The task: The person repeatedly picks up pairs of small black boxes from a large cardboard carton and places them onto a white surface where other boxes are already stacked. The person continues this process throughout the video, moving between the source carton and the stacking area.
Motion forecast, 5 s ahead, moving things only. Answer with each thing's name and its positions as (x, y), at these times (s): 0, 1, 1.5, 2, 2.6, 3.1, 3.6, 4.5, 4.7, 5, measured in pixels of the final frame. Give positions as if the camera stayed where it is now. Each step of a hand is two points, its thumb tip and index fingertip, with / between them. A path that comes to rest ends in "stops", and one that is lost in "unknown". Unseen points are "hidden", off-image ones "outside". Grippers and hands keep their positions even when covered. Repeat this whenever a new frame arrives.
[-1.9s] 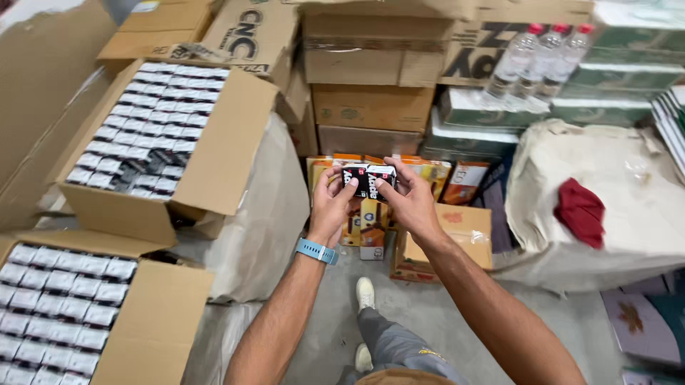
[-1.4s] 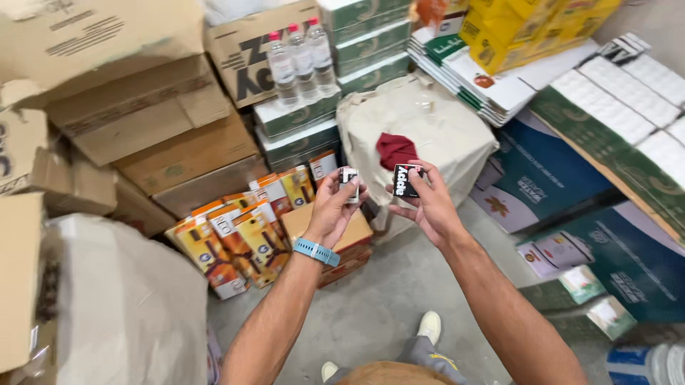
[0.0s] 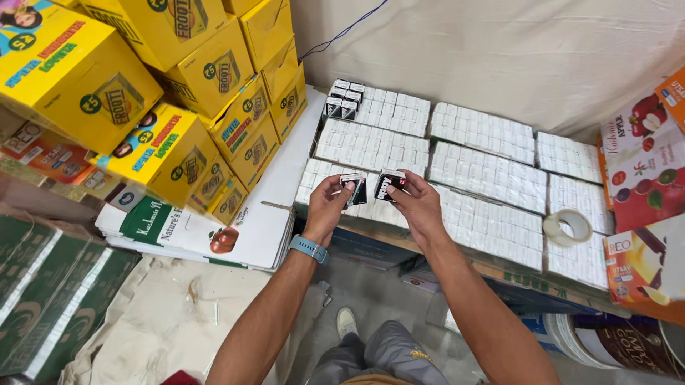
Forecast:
small black Appy drink box: (354, 188) (371, 97) (368, 102) (368, 94) stops
small black Appy drink box: (391, 186) (385, 100) stops
left hand: (351, 184)/(346, 178) (363, 100)/(368, 90) (362, 108)/(367, 90) (336, 132)/(328, 121) (198, 319)/(173, 311) outside outside unknown
right hand: (387, 190)/(400, 171) (385, 109)/(389, 97) (384, 110)/(390, 94) (372, 125)/(368, 119) (238, 237)/(226, 235) outside outside unknown

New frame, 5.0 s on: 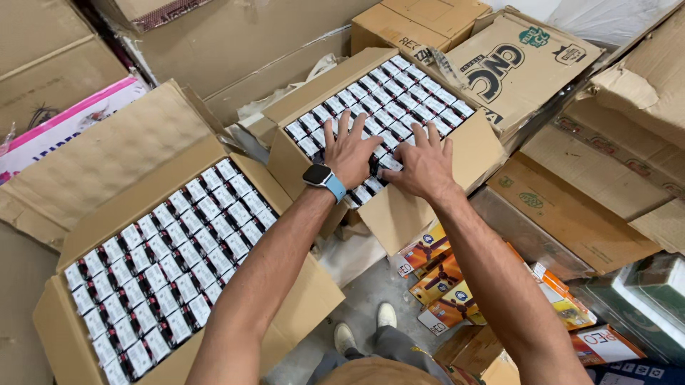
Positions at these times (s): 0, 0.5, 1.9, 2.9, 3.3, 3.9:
small black Appy drink box: hidden (374, 150) (498, 294) outside hidden hidden
small black Appy drink box: hidden (401, 148) outside hidden hidden hidden
left hand: (362, 158)/(377, 142) (365, 154)/(374, 142) (504, 287)/(507, 291) unknown
right hand: (381, 174)/(396, 162) (385, 169)/(400, 152) (558, 339)/(548, 316) unknown

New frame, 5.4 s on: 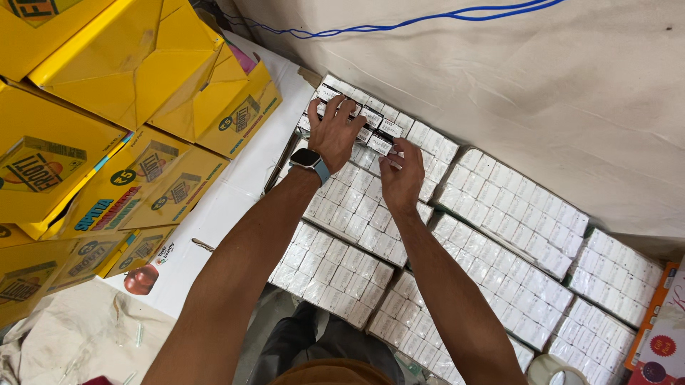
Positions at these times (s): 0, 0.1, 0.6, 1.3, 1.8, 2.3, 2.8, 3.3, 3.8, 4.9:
left hand: (352, 130)/(360, 123) (352, 130)/(358, 126) (318, 159)/(325, 141) outside outside outside outside outside outside outside
right hand: (383, 160)/(395, 139) (385, 160)/(397, 140) (372, 159)/(379, 139) (56, 376)/(50, 373) outside outside outside outside outside outside

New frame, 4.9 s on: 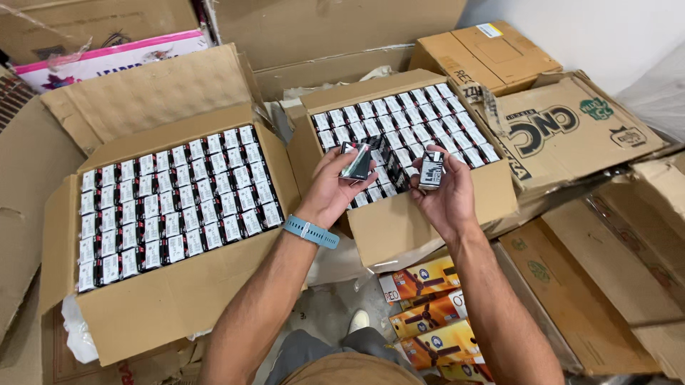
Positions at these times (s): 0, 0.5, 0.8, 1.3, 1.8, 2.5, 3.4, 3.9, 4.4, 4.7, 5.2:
small black Appy drink box: (356, 161) (445, 316) outside outside hidden hidden hidden hidden hidden hidden hidden
small black Appy drink box: (431, 169) (489, 350) outside hidden hidden hidden hidden hidden hidden hidden hidden
left hand: (357, 152)/(352, 148) (443, 317)/(448, 282) outside outside unknown
right hand: (452, 156)/(431, 147) (488, 363)/(522, 335) outside unknown

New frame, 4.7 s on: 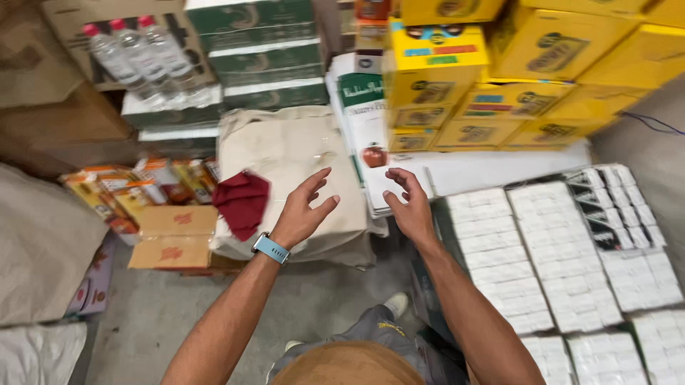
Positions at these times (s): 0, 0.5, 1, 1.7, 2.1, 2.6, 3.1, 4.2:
left hand: (337, 201)/(329, 170) (2, 307)/outside outside outside outside outside outside outside
right hand: (386, 194)/(389, 171) (128, 226)/(119, 207) outside outside outside outside outside outside

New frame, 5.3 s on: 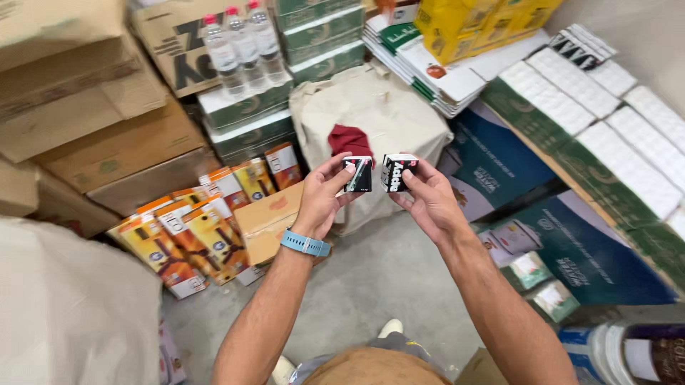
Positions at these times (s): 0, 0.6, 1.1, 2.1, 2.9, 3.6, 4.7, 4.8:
small black Appy drink box: (358, 174) (549, 122) (598, 78) (612, 76) (610, 71) (630, 46) hidden hidden
small black Appy drink box: (399, 173) (585, 133) (626, 94) (633, 75) (630, 71) (643, 53) hidden hidden
left hand: (355, 167)/(352, 154) (551, 119)/(547, 106) (593, 78)/(596, 66) (603, 72)/(615, 67) (602, 72)/(621, 60) (580, 35)/(574, 17) (271, 244)/(258, 238) (234, 272)/(220, 267)
right hand: (401, 172)/(400, 153) (582, 139)/(593, 130) (617, 106)/(638, 100) (627, 85)/(636, 77) (624, 84)/(635, 74) (599, 60)/(602, 54) (301, 149)/(292, 146) (264, 170)/(255, 167)

